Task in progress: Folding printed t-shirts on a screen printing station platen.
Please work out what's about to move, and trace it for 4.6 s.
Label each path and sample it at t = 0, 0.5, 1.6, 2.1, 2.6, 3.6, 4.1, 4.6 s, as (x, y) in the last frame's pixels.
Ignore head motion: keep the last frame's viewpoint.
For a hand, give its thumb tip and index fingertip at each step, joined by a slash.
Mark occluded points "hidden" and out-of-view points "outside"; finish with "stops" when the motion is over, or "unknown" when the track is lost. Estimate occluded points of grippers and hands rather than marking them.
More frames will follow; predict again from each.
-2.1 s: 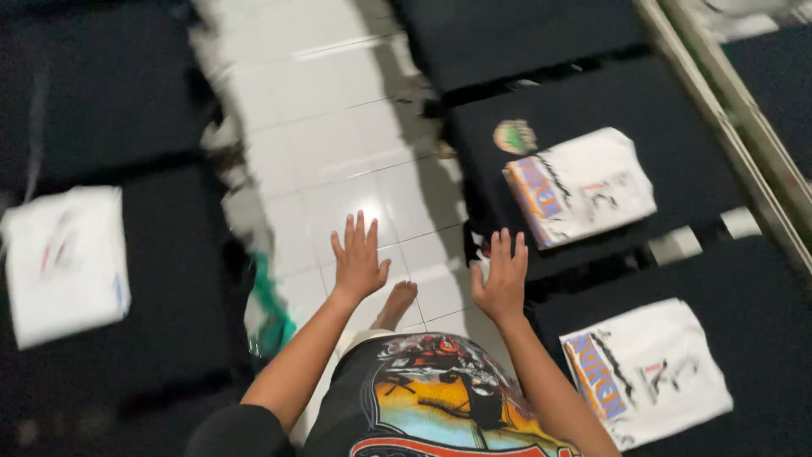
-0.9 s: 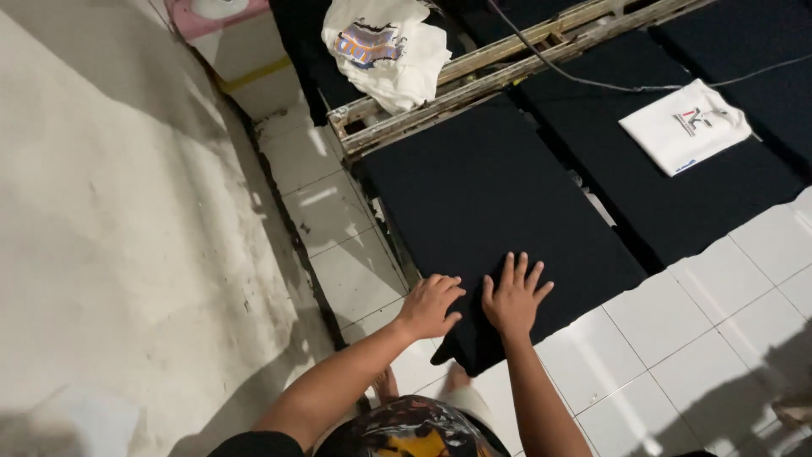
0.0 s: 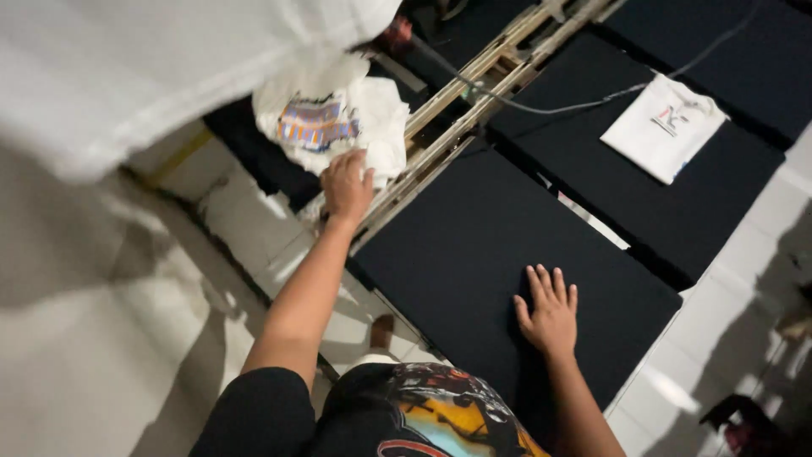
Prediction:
white t-shirt with purple and orange print: (332, 124) (363, 138) (629, 309) (558, 340) (540, 348) (525, 284) (529, 283) (536, 302)
left hand: (372, 175)/(366, 156) (354, 123)/(355, 126) (507, 274)/(517, 259) (544, 311)/(541, 291) (543, 313)/(547, 303) (445, 250)/(437, 224) (463, 249)/(463, 233) (481, 261)/(482, 257)
right hand: (516, 299)/(529, 268) (525, 285)/(540, 263) (499, 271)/(512, 254) (525, 373)/(530, 350) (513, 335)/(546, 328) (519, 339)/(543, 323) (608, 387)/(610, 387) (517, 350)/(536, 330)

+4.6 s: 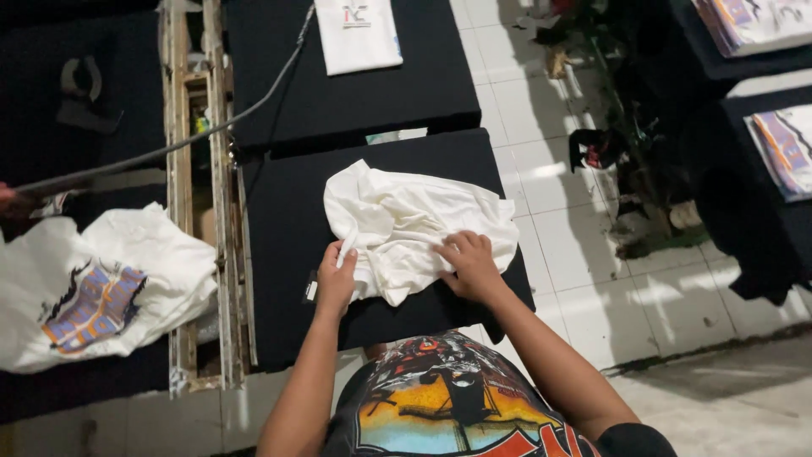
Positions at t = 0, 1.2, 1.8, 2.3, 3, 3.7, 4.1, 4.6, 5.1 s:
white t-shirt with purple and orange print: (416, 231) (425, 245) (434, 238) (444, 224) (424, 236) (347, 246) (345, 242) (331, 242) (354, 236)
left hand: (353, 249)/(352, 244) (359, 279)/(343, 263) (400, 271)/(393, 273) (365, 263)/(361, 259) (360, 294)/(362, 292) (260, 332)/(263, 333) (245, 328)/(245, 327) (263, 338)/(243, 336) (306, 345)/(284, 329)
right hand: (442, 272)/(437, 247) (359, 237)/(346, 232) (406, 170)/(400, 169) (508, 126)/(491, 121) (447, 114)/(434, 101) (268, 165)/(267, 156) (264, 159)/(268, 149) (298, 193)/(287, 177) (447, 292)/(446, 278)

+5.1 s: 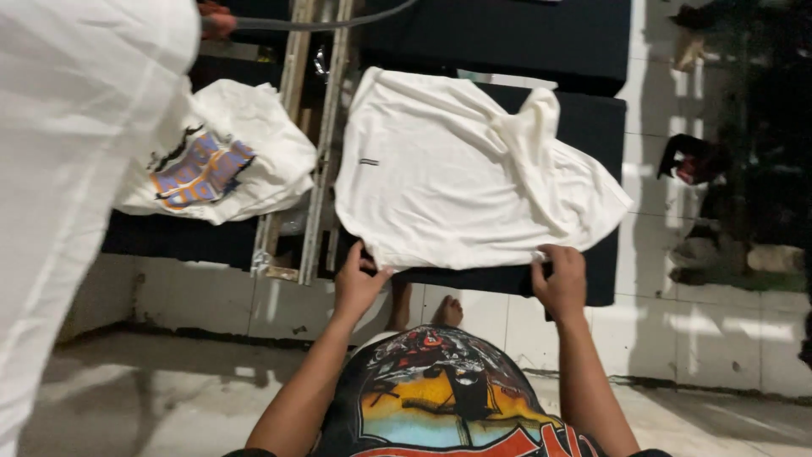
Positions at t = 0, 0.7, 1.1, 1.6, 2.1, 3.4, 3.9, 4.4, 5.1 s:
white t-shirt with purple and orange print: (463, 178) (469, 190) (466, 192) (465, 193) (466, 199) (464, 179) (482, 194) (504, 197) (533, 200)
left hand: (388, 270)/(368, 248) (353, 249)/(351, 251) (381, 294)/(373, 296) (366, 294)/(372, 299) (370, 306)/(373, 300) (460, 254)/(457, 215) (537, 138)/(545, 128) (552, 140)/(559, 126) (613, 135)/(629, 142)
right hand: (537, 262)/(542, 248) (560, 251)/(562, 249) (545, 259)/(549, 255) (439, 331)/(421, 297) (432, 312)/(424, 291) (612, 197)/(627, 192) (638, 237)/(637, 235) (663, 295)/(664, 273) (667, 316)/(654, 279)

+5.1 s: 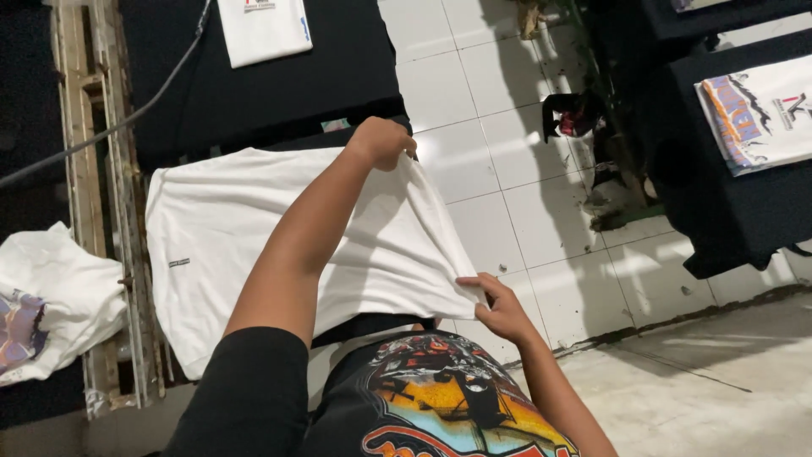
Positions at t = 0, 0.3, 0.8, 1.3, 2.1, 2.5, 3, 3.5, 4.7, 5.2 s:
white t-shirt with purple and orange print: (317, 248) (318, 246) (322, 244) (313, 253) (306, 247) (306, 241) (314, 233) (291, 231) (270, 244) (269, 241)
left hand: (387, 154)/(407, 154) (387, 150)/(408, 148) (386, 152)/(407, 142) (340, 167)/(346, 142) (318, 180)/(316, 158) (293, 162)/(293, 143) (267, 136)/(266, 129) (297, 247)/(263, 221) (182, 356)/(171, 361) (168, 342)/(159, 349)
right hand: (483, 310)/(459, 279) (484, 308)/(463, 275) (483, 304)/(464, 275) (434, 202)/(442, 176) (408, 158)/(397, 135) (397, 135)/(399, 119) (428, 94)/(441, 81) (360, 201)/(361, 161) (160, 198)/(148, 194) (155, 229)/(147, 223)

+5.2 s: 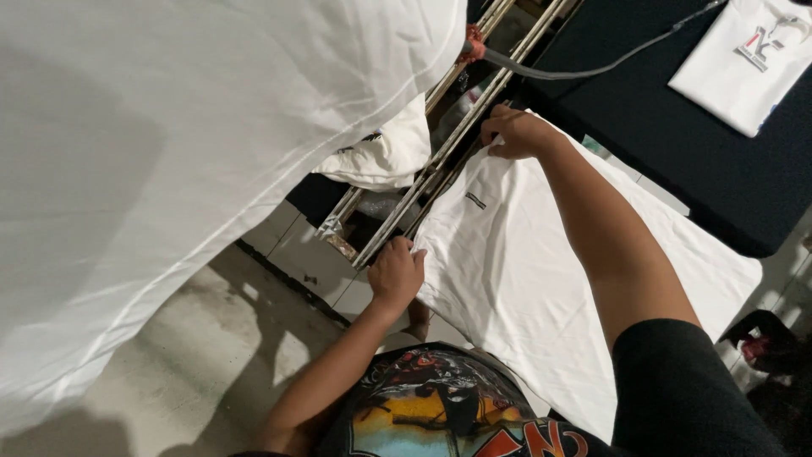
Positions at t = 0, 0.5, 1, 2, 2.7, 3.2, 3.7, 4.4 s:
left hand: (422, 254)/(408, 248) (411, 244)/(401, 246) (404, 273)/(393, 268) (403, 285)/(387, 279) (486, 310)/(489, 278) (522, 354)/(534, 304) (572, 360)/(583, 313) (589, 221)/(598, 183)
right hand: (489, 155)/(487, 143) (480, 145)/(483, 137) (535, 116)/(529, 103) (449, 235)/(450, 210) (509, 291)/(544, 264) (636, 456)/outside (579, 359)/(622, 338) (598, 248)/(636, 231)

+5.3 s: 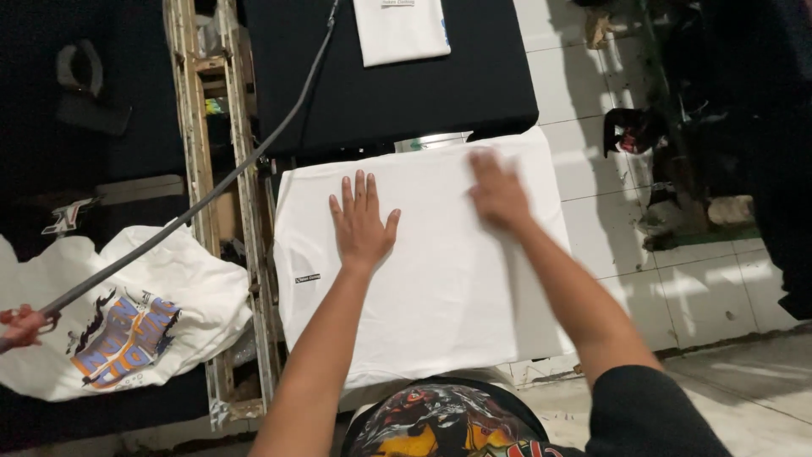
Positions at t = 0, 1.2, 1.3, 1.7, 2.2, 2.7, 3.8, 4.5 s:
left hand: (398, 211)/(371, 178) (442, 299)/(416, 264) (422, 319)/(392, 282) (412, 349)/(385, 313) (406, 375)/(389, 342) (544, 300)/(491, 286) (581, 330)/(542, 369) (534, 296)/(510, 332)
right hand: (473, 189)/(472, 158) (457, 281)/(457, 244) (490, 278)/(496, 241) (502, 292)/(503, 275) (581, 301)/(604, 267) (476, 245)/(451, 219) (532, 161)/(515, 131) (505, 176)/(473, 154)

